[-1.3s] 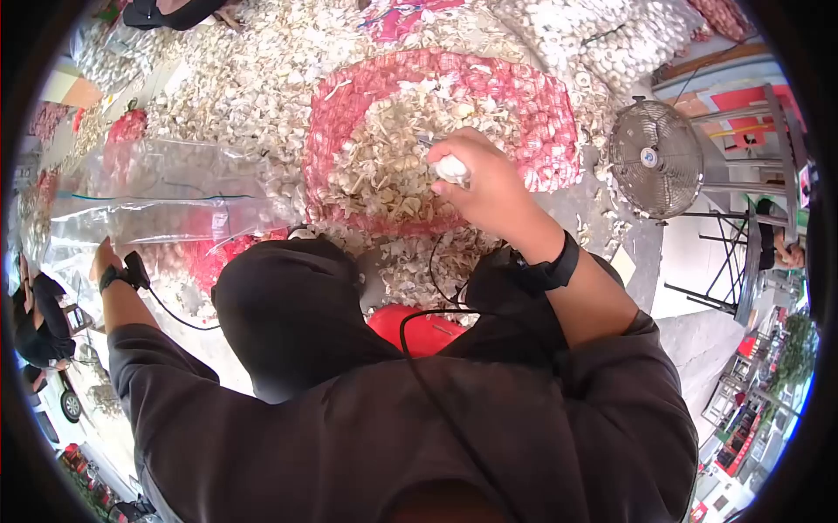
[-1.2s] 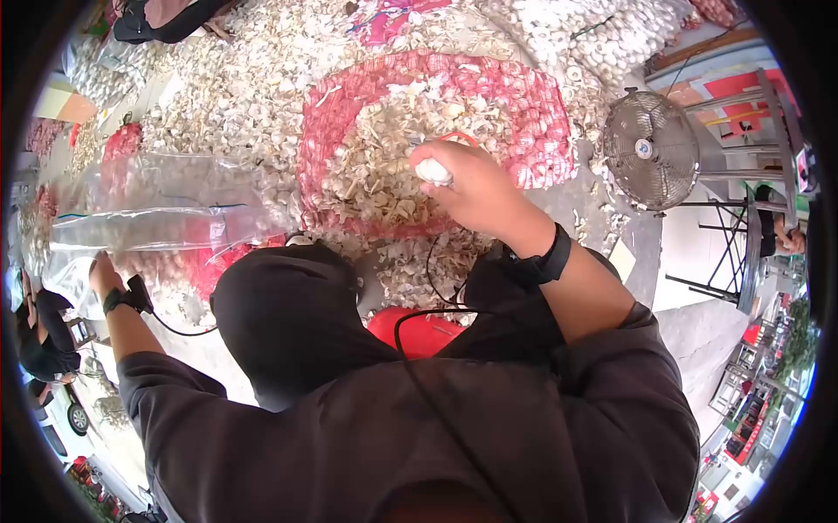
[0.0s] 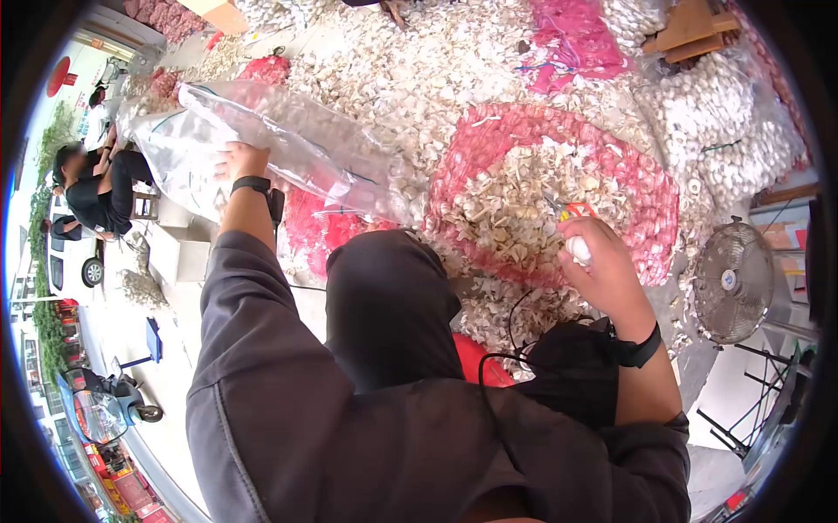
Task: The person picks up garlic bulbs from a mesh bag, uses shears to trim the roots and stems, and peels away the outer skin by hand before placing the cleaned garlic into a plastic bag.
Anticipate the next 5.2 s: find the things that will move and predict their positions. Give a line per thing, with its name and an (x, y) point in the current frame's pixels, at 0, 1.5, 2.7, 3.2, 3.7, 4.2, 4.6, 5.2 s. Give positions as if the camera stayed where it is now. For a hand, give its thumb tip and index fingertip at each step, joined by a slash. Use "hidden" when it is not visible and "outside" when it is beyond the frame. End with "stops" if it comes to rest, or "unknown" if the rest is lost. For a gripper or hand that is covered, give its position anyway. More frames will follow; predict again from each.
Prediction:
shears with yellow and orange handles: (567, 212) (567, 212) (570, 214) (576, 214) (627, 203) (623, 223) (594, 249) (599, 238)
clear plastic bag with green stripe: (281, 146) (484, 230) (263, 210) stops
purple-tinged garlic bulb: hidden hidden hidden hidden (611, 243) (567, 185) (560, 168) (561, 182)
left hand: (267, 146)/(238, 138) (528, 268)/(541, 223) (541, 320)/(556, 306) (547, 317)/(563, 303) (597, 246)/(598, 201) (582, 178)/(588, 173) (560, 147)/(573, 135) (549, 153)/(574, 153)
right hand: (567, 255)/(570, 234) (559, 263)/(583, 230) (580, 223)/(587, 216) (575, 227)/(588, 225) (608, 221)/(601, 211) (585, 263)/(595, 240) (560, 281)/(590, 234) (574, 250)/(601, 238)

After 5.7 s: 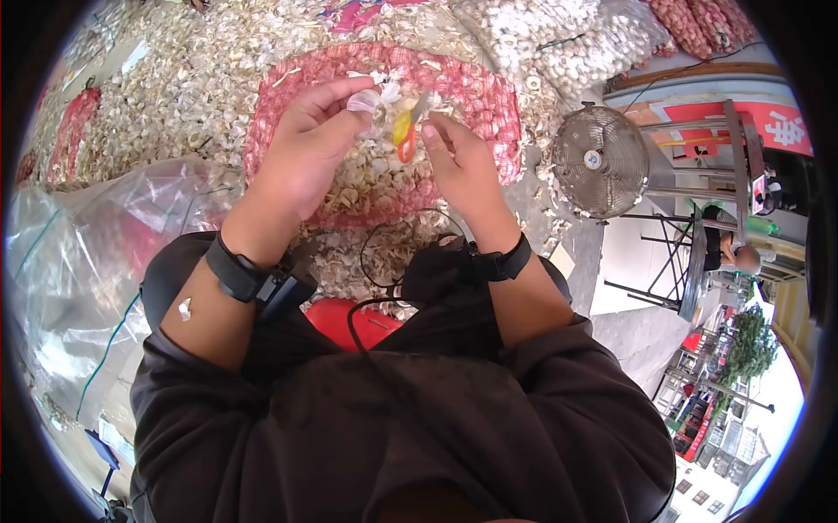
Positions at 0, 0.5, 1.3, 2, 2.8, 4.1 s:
purple-tinged garlic bulb: (363, 106) (401, 158) (398, 162) (386, 167) (371, 162) (383, 163)
left hand: (363, 111)/(376, 87) (405, 150)/(416, 131) (374, 129)/(394, 129) (367, 145)/(395, 144) (349, 117)/(396, 123) (376, 130)/(399, 145)
right hand: (412, 145)/(432, 123) (411, 149)/(411, 145) (398, 160)/(393, 131) (400, 166)/(380, 142) (374, 182)/(375, 125) (393, 169)/(380, 177)

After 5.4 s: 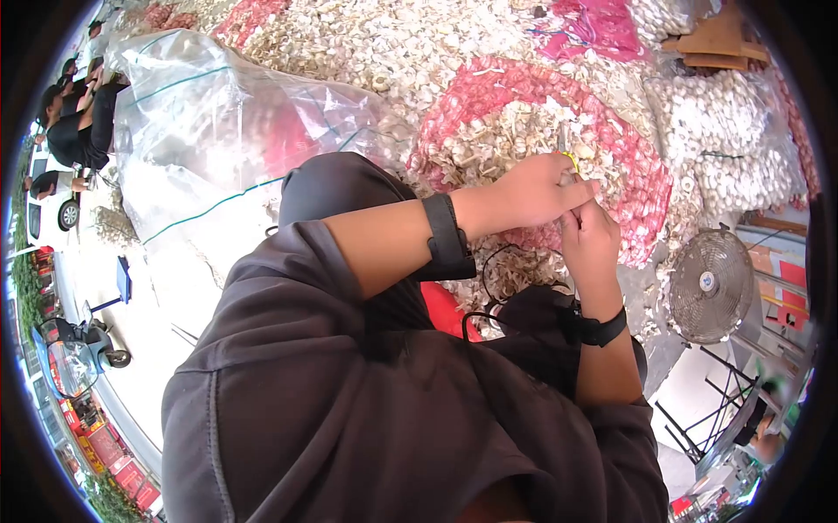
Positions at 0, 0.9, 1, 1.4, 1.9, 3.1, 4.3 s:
clear plastic bag with green stripe: (223, 137) (223, 137) (223, 137) (277, 111) (313, 112) (296, 134) (302, 152)
left hand: (592, 189)/(560, 195) (141, 130)/(115, 142) (153, 153)/(145, 173) (362, 225)/(344, 220) (438, 276)/(386, 275) (452, 369)/(504, 404) (547, 147)/(535, 139)
right hand: (561, 208)/(570, 202) (555, 234)/(569, 192) (547, 242)/(554, 199) (526, 251)/(525, 193) (533, 250)/(524, 246) (559, 269)/(537, 256) (557, 148)/(548, 153)

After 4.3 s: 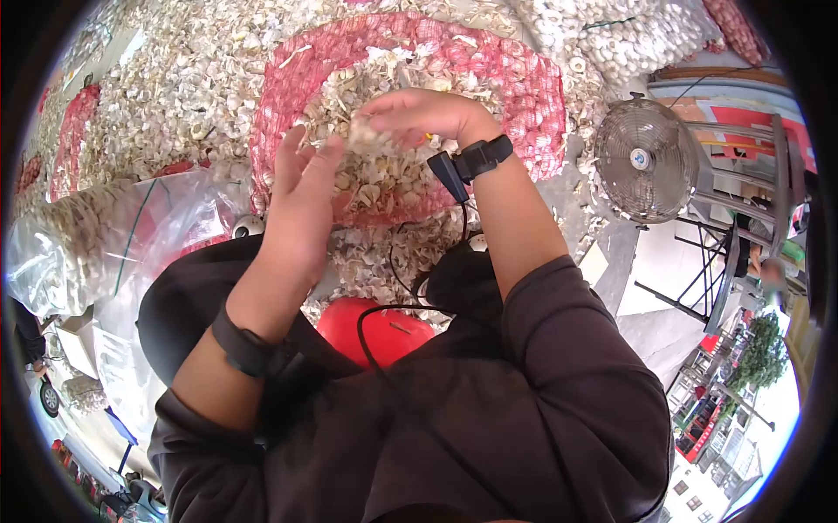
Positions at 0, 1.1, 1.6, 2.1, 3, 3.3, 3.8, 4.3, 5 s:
shears with yellow and orange handles: (427, 136) (400, 75) (389, 153) (460, 114) (418, 127) stops
clear plastic bag with green stripe: (157, 255) (157, 255) (157, 255) (157, 255) (157, 255) (157, 255) (157, 255) (157, 255) (127, 276)
cream garlic bulb: (365, 133) (283, 121) (255, 149) (299, 137) (359, 172) (367, 210) (353, 229) (388, 260) (366, 251)
left hand: (342, 150)/(331, 140) (233, 103)/(296, 92) (203, 131)/(274, 126) (264, 118)/(310, 104) (329, 156)/(362, 122) (351, 171)/(359, 136) (327, 179)/(329, 144) (91, 363)/(70, 372) (97, 359)/(96, 338)
right hand: (377, 121)/(373, 130) (378, 138)/(397, 71) (339, 294)/(368, 154) (390, 162)/(408, 134) (361, 224)/(365, 178) (383, 185)/(387, 179) (351, 268)/(337, 197) (350, 250)/(357, 243) (331, 258)/(336, 230)

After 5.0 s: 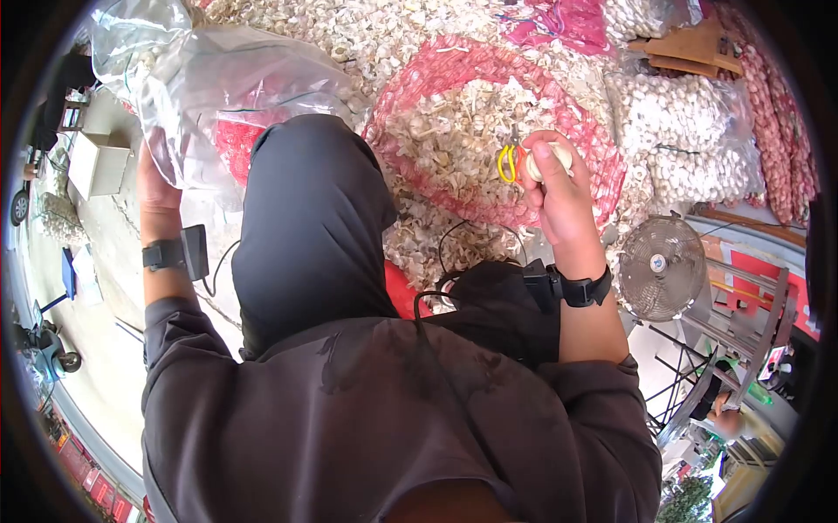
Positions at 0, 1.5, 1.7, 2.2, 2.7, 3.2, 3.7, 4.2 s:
clear plastic bag with green stripe: (229, 105) (418, 79) (399, 98) (320, 82) (431, 107) (313, 49) (451, 80) (390, 22)
cream garlic bulb: (549, 162) (592, 273) (577, 275) (480, 224) (472, 263) hidden hidden hidden
left hand: (151, 138)/(163, 123) (542, 193)/(555, 189) (474, 249)/(504, 244) (257, 119)/(239, 82) (404, 193)/(391, 203) unknown
right hand: (532, 152)/(530, 146) (561, 298)/(571, 256) (544, 287)/(561, 264) (460, 237)/(461, 222) (459, 310)/(446, 248) (496, 248)/(467, 198) (548, 207)/(548, 205) (542, 200)/(542, 202)

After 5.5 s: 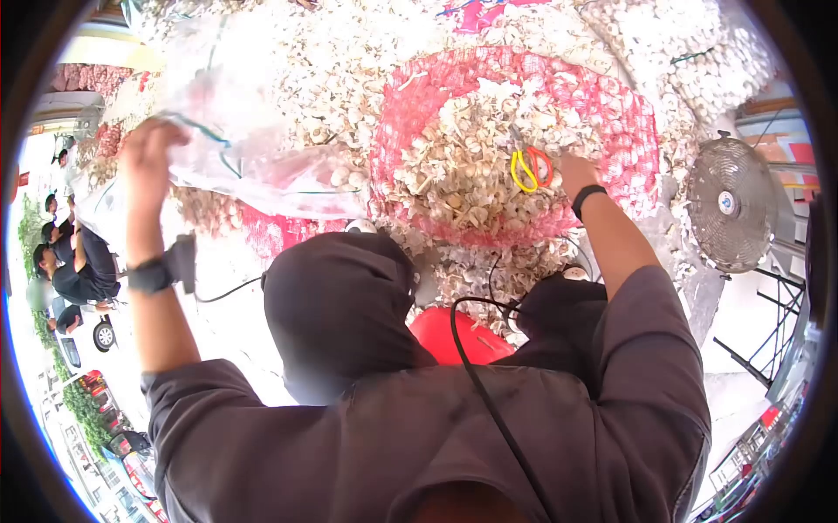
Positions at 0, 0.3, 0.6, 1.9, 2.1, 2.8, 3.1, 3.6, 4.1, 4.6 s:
shears with yellow and orange handles: (526, 160) (526, 160) (526, 160) (496, 133) (526, 106) (478, 195) (475, 177) (488, 211) hidden (209, 454)
clear plastic bag with green stripe: (249, 131) (163, 291) (211, 341) stops
large white garlic bulb: hidden hidden hidden (519, 171) (501, 206) (514, 262) (524, 293) (476, 185) (455, 139) (441, 153)
left hand: (158, 139)/(172, 136) (129, 475)/(112, 459) (233, 506)/(233, 496) (444, 142)/(450, 140) (472, 156)/(515, 156) (514, 281)/(535, 238) (518, 314)/(544, 285) (476, 159)/(488, 162) (429, 120)/(455, 128) (419, 116)/(445, 114)
right hand: (568, 169)/(569, 168) (553, 174)/(571, 152) (540, 180)/(550, 169) (511, 137)/(491, 143) (524, 158)/(513, 155) (539, 192)/(536, 180) (510, 169)/(503, 154) (517, 182)/(529, 159) (520, 273)/(557, 208) (474, 258)/(529, 204)

